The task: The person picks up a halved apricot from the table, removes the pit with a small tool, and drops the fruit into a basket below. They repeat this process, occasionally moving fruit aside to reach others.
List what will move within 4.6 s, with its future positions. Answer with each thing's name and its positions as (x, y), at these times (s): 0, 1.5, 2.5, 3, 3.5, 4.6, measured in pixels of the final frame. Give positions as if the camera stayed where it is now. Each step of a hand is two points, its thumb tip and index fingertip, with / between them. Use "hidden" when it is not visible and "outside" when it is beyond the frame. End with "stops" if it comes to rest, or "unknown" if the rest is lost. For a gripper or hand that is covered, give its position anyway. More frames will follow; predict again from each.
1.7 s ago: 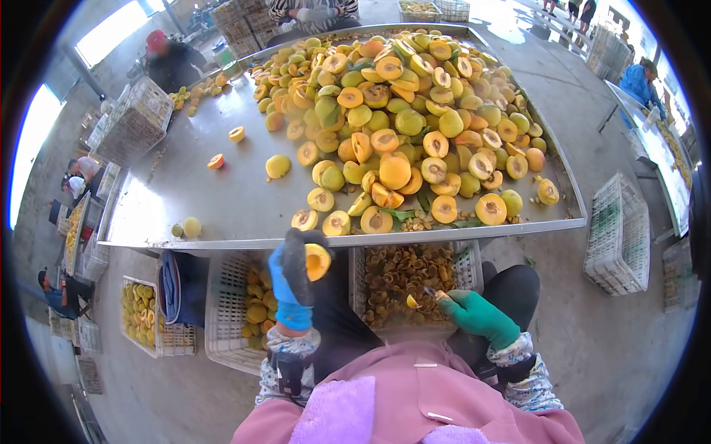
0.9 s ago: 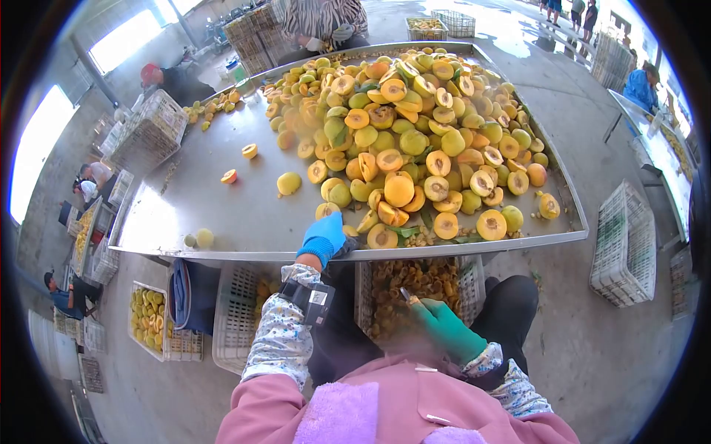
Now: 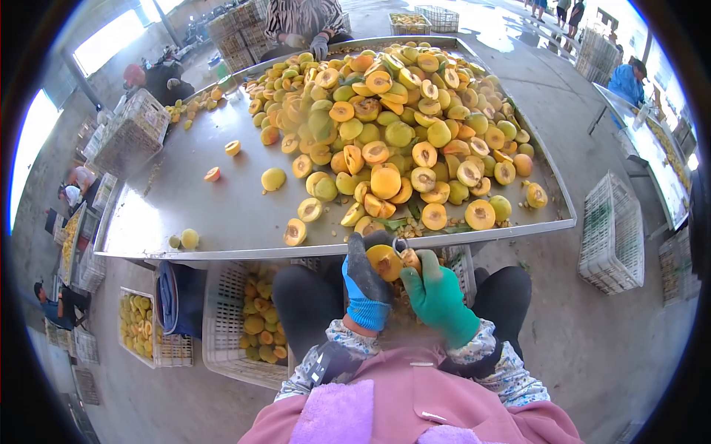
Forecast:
small pitting tool with wooden handle: (409, 258) (427, 295) (407, 277) (396, 274) (385, 274) (423, 299)
yellow apricot half: (294, 232) (294, 232) (377, 251) (386, 260) (377, 260) (414, 282)
left hand: (382, 242)/(385, 234) (251, 250)/(227, 243) (371, 232)/(377, 225) (358, 231)/(387, 240) (344, 231)/(375, 239) (415, 264)/(426, 254)
right hand: (405, 270)/(415, 261) (433, 291)/(426, 310) (404, 292)/(413, 295) (399, 286)/(413, 283) (385, 285)/(399, 276) (430, 293)/(417, 312)

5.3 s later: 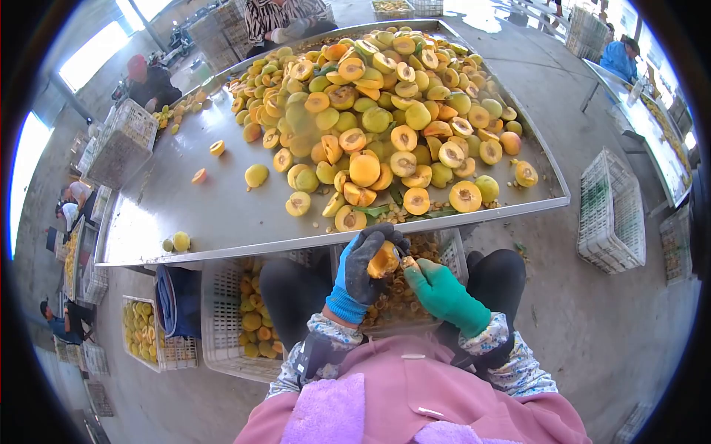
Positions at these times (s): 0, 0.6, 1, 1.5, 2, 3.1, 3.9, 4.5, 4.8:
small pitting tool with wooden handle: (408, 263) (393, 279) (427, 280) (409, 277) (403, 266) (365, 237) (337, 252) (351, 254) (397, 266)
yellow apricot half: (383, 260) (385, 253) (363, 239) hidden hidden hidden hidden hidden hidden
yellow-green apricot half: (298, 203) (298, 203) (298, 203) (298, 203) (317, 220) (345, 227) (333, 230) (333, 234) (289, 244)
left hand: (376, 238)/(392, 230) (376, 229)/(388, 218) (358, 222)/(367, 212) (290, 201)/(273, 194) (316, 218)/(319, 206) (319, 205)/(354, 211) (317, 200)/(347, 218) (309, 202)/(352, 215) (272, 220)/(295, 225)
right hand: (409, 269)/(413, 279) (397, 280)/(389, 294) (428, 286)/(431, 300) (408, 278)/(409, 286) (403, 271)/(403, 280) (371, 252)/(379, 236) (335, 241)/(337, 266) (360, 238)/(355, 273) (397, 273)/(405, 282)

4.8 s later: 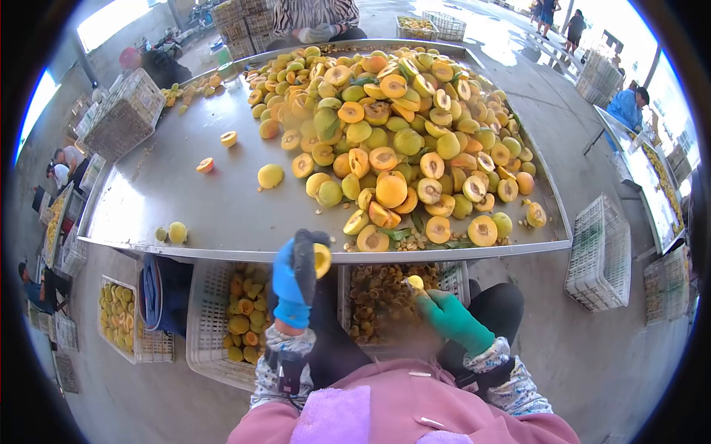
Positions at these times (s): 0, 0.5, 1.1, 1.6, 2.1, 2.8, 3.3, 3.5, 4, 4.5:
small pitting tool with wooden handle: (418, 292) (416, 308) (427, 307) (443, 267) (421, 270) (397, 298) (392, 308) (391, 308) (391, 312) (403, 315)
yellow apricot half: (373, 240) (373, 240) (366, 240) (421, 295) (394, 278) (390, 281) (389, 292) (388, 293) (391, 300) (400, 293)
left hand: (303, 233)/(325, 241) (420, 293)/(418, 277) (356, 225)/(346, 209) (408, 304)/(430, 261) (410, 272)/(401, 257) (372, 254)/(397, 264) (380, 261)/(400, 280) (378, 263)/(398, 280) (379, 269)/(404, 288) (396, 264)/(416, 282)
right hand: (419, 299)/(422, 308) (419, 312)/(425, 316) (429, 309)/(433, 316) (438, 276)/(427, 276) (412, 283)/(424, 277) (395, 306)/(408, 309) (389, 314)/(389, 329) (388, 311)/(385, 331) (392, 315)/(389, 337) (412, 304)/(408, 330)

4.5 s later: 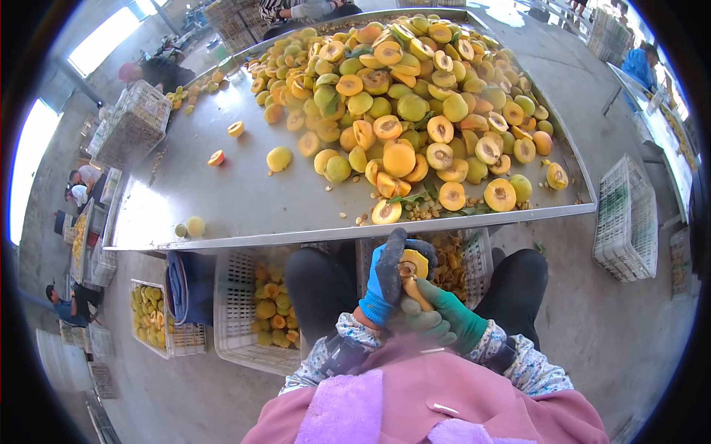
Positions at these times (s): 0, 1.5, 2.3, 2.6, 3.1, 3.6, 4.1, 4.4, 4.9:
small pitting tool with wooden handle: (413, 290) (450, 245) (432, 269) (427, 273) (422, 279) (418, 289) (426, 288) (455, 274) (442, 271)
pale yellow apricot half: (387, 212) (420, 244) (416, 257) (416, 263) (417, 266) (414, 266) (425, 261) (409, 259) hidden
left hand: (403, 235)/(427, 253) (417, 239)/(415, 228) (404, 231)/(422, 232) (392, 231)/(422, 240) (403, 231)/(425, 249) (400, 231)/(424, 250) (407, 231)/(426, 243) (387, 223)/(422, 240) (364, 206)/(344, 194)
right hand: (423, 277)/(418, 305) (438, 259)/(430, 251) (432, 278)/(445, 279) (429, 281)/(442, 283) (424, 282)/(421, 298) (423, 279)/(419, 310) (434, 275)/(434, 306) (459, 281)/(452, 296) (443, 274)/(440, 288)

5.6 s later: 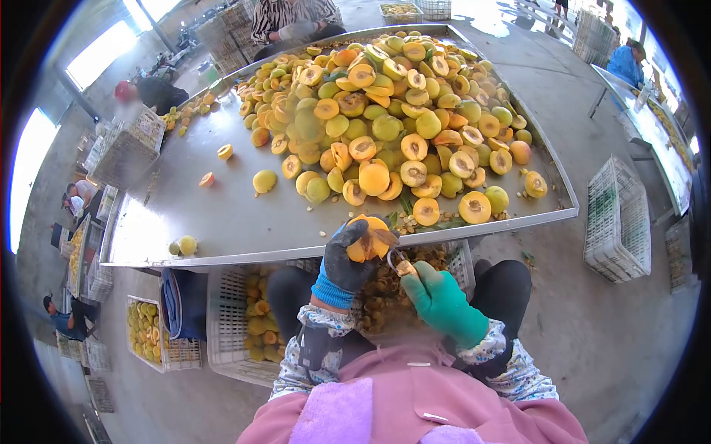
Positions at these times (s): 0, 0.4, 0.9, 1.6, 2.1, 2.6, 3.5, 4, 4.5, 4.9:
small pitting tool with wooden handle: (404, 269) (393, 265) (388, 270) (381, 275) (383, 285) (422, 281) (416, 277) (404, 273) (417, 306) (423, 303)
large orange apricot half: (368, 239) (378, 256) (379, 261) (377, 260) (382, 272) (373, 250) (383, 265) (379, 258) (377, 242) (240, 256)
left hand: (379, 252)/(369, 223) (385, 249)/(377, 224) (375, 240)/(380, 240) (368, 237)/(373, 238) (382, 243)/(390, 256) (365, 244)/(370, 229) (380, 259)/(386, 245) (380, 248)/(381, 234) (374, 232)/(377, 220) (240, 251)/(234, 240)
right hand: (406, 280)/(415, 287) (394, 273)/(413, 275) (389, 277)/(404, 278) (380, 280)/(388, 289) (392, 316)/(384, 294) (423, 272)/(415, 295) (416, 284)/(420, 295) (404, 280)/(406, 291) (416, 296)/(407, 316) (420, 308)/(429, 308)

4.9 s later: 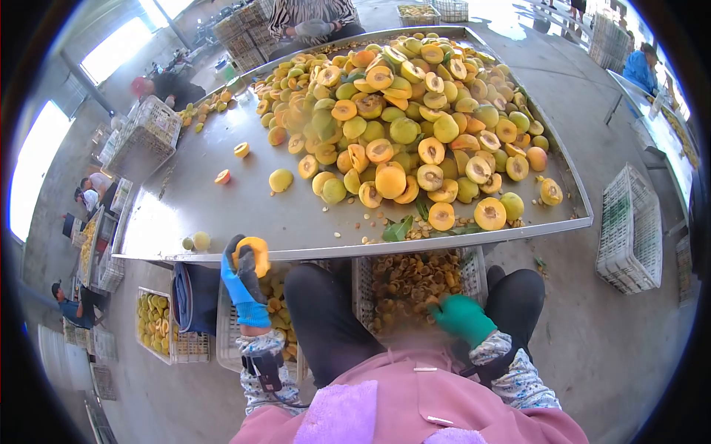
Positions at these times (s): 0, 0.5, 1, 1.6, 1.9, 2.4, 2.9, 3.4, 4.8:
small pitting tool with wooden handle: (434, 307) hidden hidden (383, 277) (380, 280) (369, 297) (418, 302) (423, 289) (419, 274)
green-skinned apricot half: (333, 191) (325, 209) (316, 231) (372, 263) (367, 265) (367, 271) (367, 271) hidden hidden
yellow-green apricot half: (352, 181) (352, 181) (352, 181) (352, 181) (352, 181) (352, 181) (352, 181) (352, 181) (358, 211)
left hand: (254, 249)/(249, 239) (336, 198)/(332, 176) (296, 223)/(313, 205) (355, 244)/(372, 238) (335, 239)/(370, 242) (338, 237)/(375, 252) (344, 235)/(380, 251) (320, 205)/(298, 191) (353, 207)/(359, 200)
right hand: (431, 313)/(440, 313) (421, 305)/(430, 309) (418, 303)/(426, 302) (384, 288)/(399, 288) (379, 288)/(395, 289) (368, 291)/(374, 316) (422, 300)/(417, 321) (423, 293)/(422, 307) (417, 284)/(416, 289)

